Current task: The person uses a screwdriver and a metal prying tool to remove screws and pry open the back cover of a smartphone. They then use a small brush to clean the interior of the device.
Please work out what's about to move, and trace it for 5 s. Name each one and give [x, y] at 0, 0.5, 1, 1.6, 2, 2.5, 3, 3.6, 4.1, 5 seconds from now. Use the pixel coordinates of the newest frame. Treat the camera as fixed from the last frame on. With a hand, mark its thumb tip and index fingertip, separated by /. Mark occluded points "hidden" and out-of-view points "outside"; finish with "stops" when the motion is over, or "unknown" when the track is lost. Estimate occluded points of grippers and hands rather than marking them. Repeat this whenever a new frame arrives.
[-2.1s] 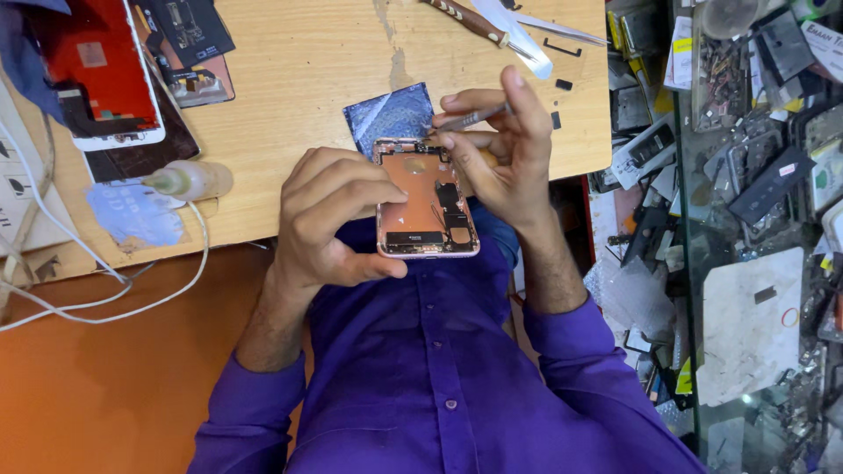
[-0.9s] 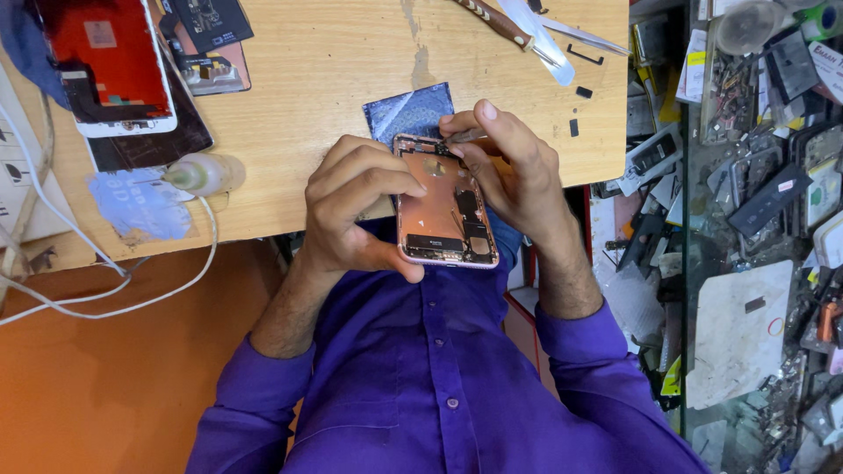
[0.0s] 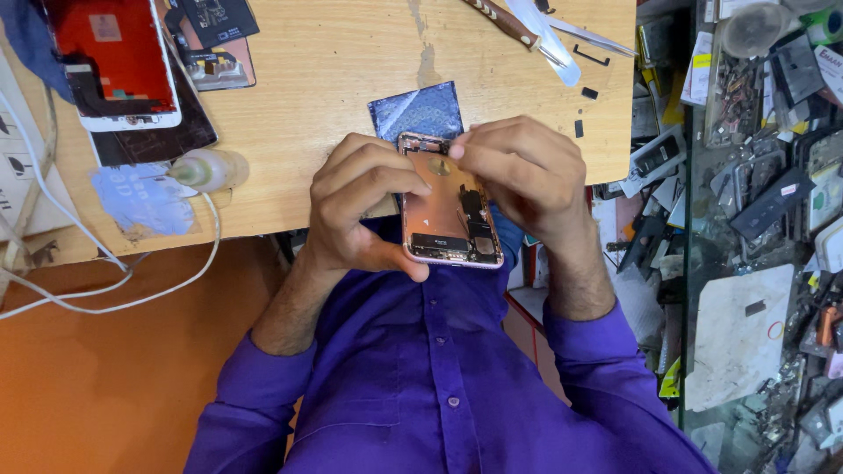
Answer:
rose-gold phone housing: [448, 200] [447, 199] [449, 198] [451, 211] [439, 190] [432, 159] [452, 164] [466, 152] [460, 136] [465, 125]
slim silver screwdriver: hidden hidden hidden [574, 172] [558, 158] [537, 140] [516, 121] [539, 136] [556, 147] [614, 120]
blue patterned work pad: [416, 118] [416, 118] [416, 118] [416, 118] [416, 118] [413, 154] [432, 155] [451, 151] [456, 136] [458, 128]
left hand: [437, 276]/[417, 188] [439, 275]/[416, 187] [438, 269]/[417, 186] [452, 305]/[426, 222] [443, 284]/[434, 215] [440, 231]/[413, 163] [461, 221]/[446, 182] [409, 207]/[338, 147] [412, 181]/[381, 140] [406, 241]/[401, 228]
right hand: [457, 156]/[451, 145] [451, 156]/[443, 139] [451, 166]/[442, 147] [554, 189]/[536, 188] [479, 200]/[481, 171] [480, 139]/[477, 116] [492, 144]/[486, 122] [513, 194]/[550, 143] [508, 179]/[531, 133] [586, 112]/[592, 94]

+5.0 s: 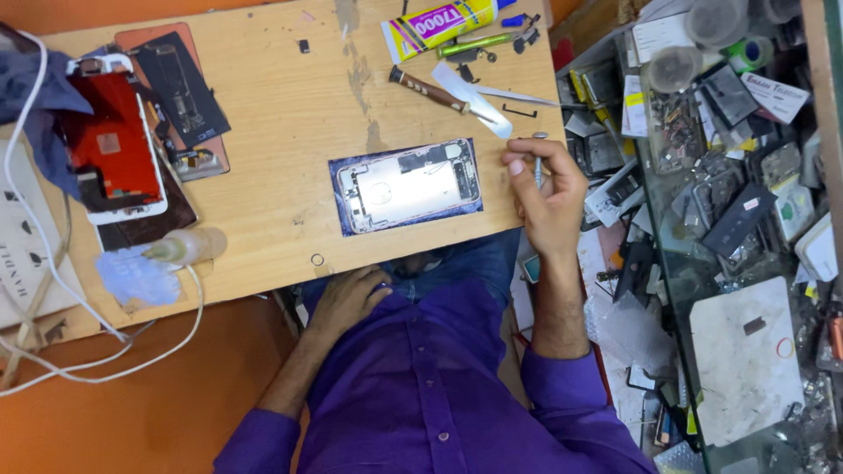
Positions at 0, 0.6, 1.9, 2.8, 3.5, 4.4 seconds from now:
slim silver screwdriver: [539, 166] [543, 173] [549, 161] hidden hidden [477, 197]
left hand: [392, 292]/[386, 280] [391, 290]/[387, 268] [340, 238]/[328, 255] [363, 231]/[334, 201] [357, 226]/[327, 201] [357, 227]/[325, 222]
right hand: [514, 162]/[516, 147] [518, 163]/[520, 148] [532, 159]/[530, 149] [433, 230]/[457, 160] [425, 240]/[461, 160] [432, 229]/[459, 159]

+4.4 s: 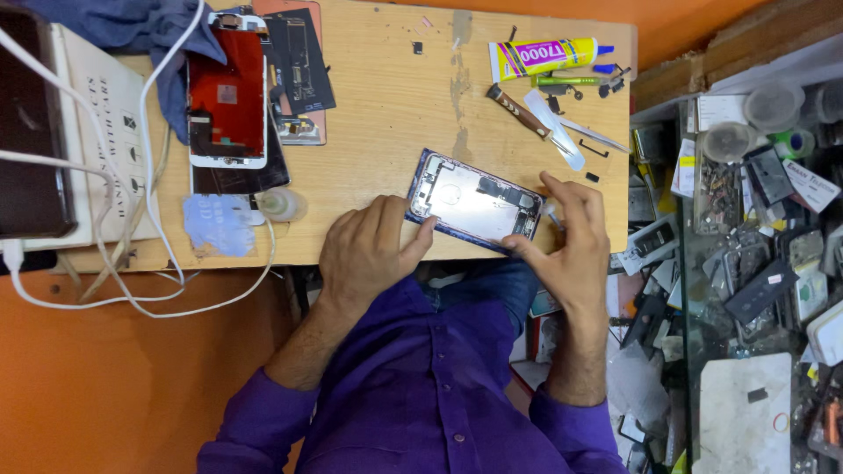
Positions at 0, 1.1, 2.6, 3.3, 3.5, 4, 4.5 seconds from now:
rose-gold phone housing: [476, 203] [448, 198] [488, 197] [485, 195] [478, 198] stops
slim silver screwdriver: [552, 215] hidden [593, 248] [530, 172] [504, 178] [493, 179] [521, 181]
phone logic board: [299, 63] [331, 16] [545, 247] [495, 160] [471, 166] [465, 165] [482, 169]
left hand: [431, 220]/[403, 209] [436, 218]/[410, 219] [515, 275]/[517, 265] [442, 206]/[431, 183] [418, 184]/[420, 170] [445, 163]/[426, 148] [444, 162]/[425, 147]
right hand: [500, 236]/[544, 177] [320, 31]/[360, 8] [556, 249]/[557, 232] [505, 181]/[515, 157] [489, 185]/[490, 168] [486, 186]/[485, 173] [498, 187]/[501, 173]

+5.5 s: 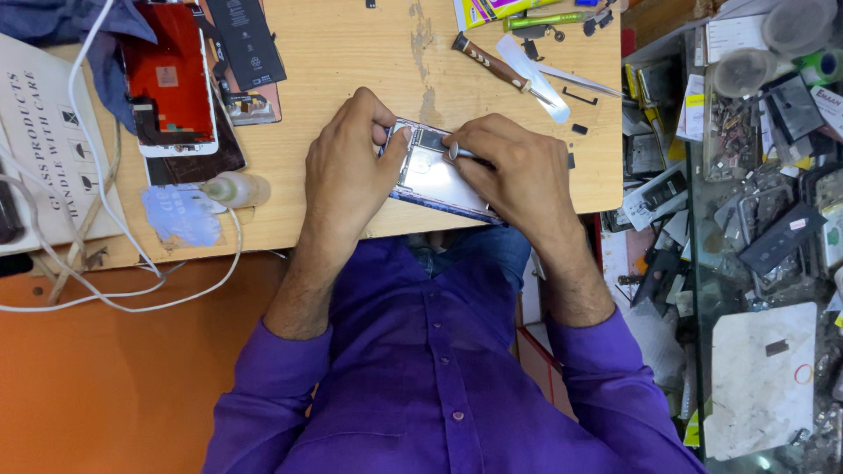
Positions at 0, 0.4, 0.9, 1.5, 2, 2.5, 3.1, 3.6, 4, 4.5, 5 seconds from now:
slim silver screwdriver: [465, 153] [479, 156] [465, 161] [461, 164] [465, 162] [459, 166] [465, 162] [464, 162] [459, 162] [459, 163] [452, 165]
left hand: [406, 132]/[383, 124] [405, 133]/[383, 127] [404, 136]/[382, 126] [405, 133]/[384, 125] [408, 132]/[384, 125] [402, 212]/[388, 189] [415, 218]/[394, 183] [421, 217]/[404, 184] stops

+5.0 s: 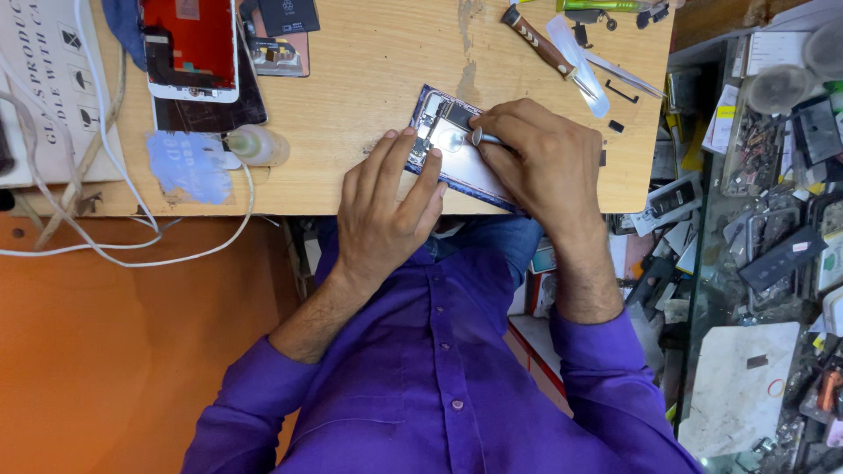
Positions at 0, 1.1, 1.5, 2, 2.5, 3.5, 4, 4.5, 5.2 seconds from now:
rose-gold phone housing: [469, 150] [468, 152] [480, 153] [499, 152] [498, 153] [493, 150] [483, 149] [488, 151] [498, 196]
slim silver screwdriver: [487, 138] [486, 134] [601, 159] [568, 161] [542, 173] [639, 195] hidden hidden hidden
phone logic board: [460, 116] [458, 117] [476, 125] [503, 125] [500, 126] [495, 121] [483, 120] [490, 120] [530, 165]
left hand: [443, 188]/[437, 151] [438, 187]/[434, 151] [444, 189]/[434, 152] [472, 136]/[479, 107] [469, 134]/[474, 106] [459, 119]/[451, 77] [454, 121]/[446, 76] [464, 123]/[461, 88] [472, 184]/[467, 117]
right hand: [481, 140]/[479, 129] [474, 138]/[478, 122] [582, 149]/[586, 137] [552, 163]/[606, 155] [533, 172]/[568, 182] [641, 174]/[672, 155] [507, 130]/[520, 108] [518, 132]/[524, 111] [522, 178]/[520, 171]

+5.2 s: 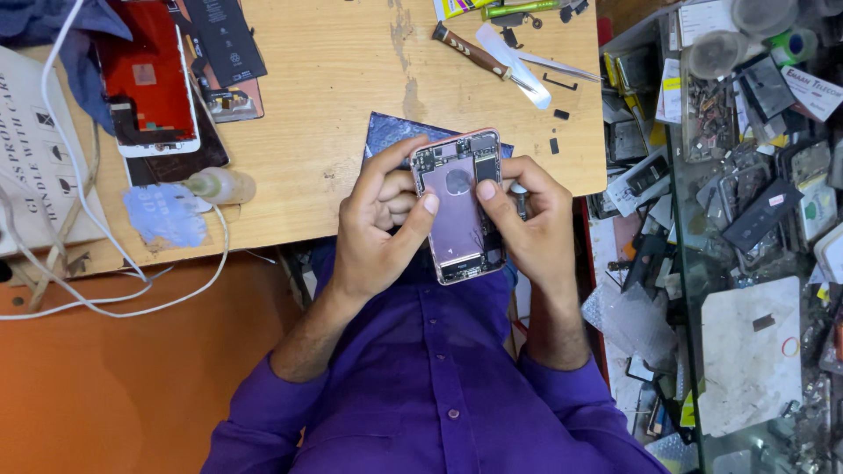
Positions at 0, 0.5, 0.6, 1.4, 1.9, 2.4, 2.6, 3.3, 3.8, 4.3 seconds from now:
rose-gold phone housing: [460, 207] [459, 229] [458, 231] [462, 236] [457, 239] [462, 240] [463, 239] [458, 243] [460, 240] [449, 239]
phone logic board: [486, 174] [489, 204] [489, 205] [495, 216] [488, 220] [494, 219] [495, 220] [490, 226] [488, 219] [476, 220]
left hand: [431, 200]/[417, 139] [426, 192]/[423, 177] [426, 190]/[421, 179] [437, 201]/[427, 183] [432, 200]/[423, 190] [436, 205]/[428, 188] [439, 212]/[429, 185] [439, 208]/[430, 193] [451, 215]/[436, 171] [458, 209]/[443, 181]
right hand: [482, 187]/[480, 180] [483, 214]/[483, 208] [482, 217]/[482, 211] [486, 225]/[490, 218] [483, 230]/[485, 222] [485, 230]/[490, 223] [488, 231]/[493, 225] [484, 235]/[487, 228] [483, 229]/[486, 222] [472, 228]/[478, 222]

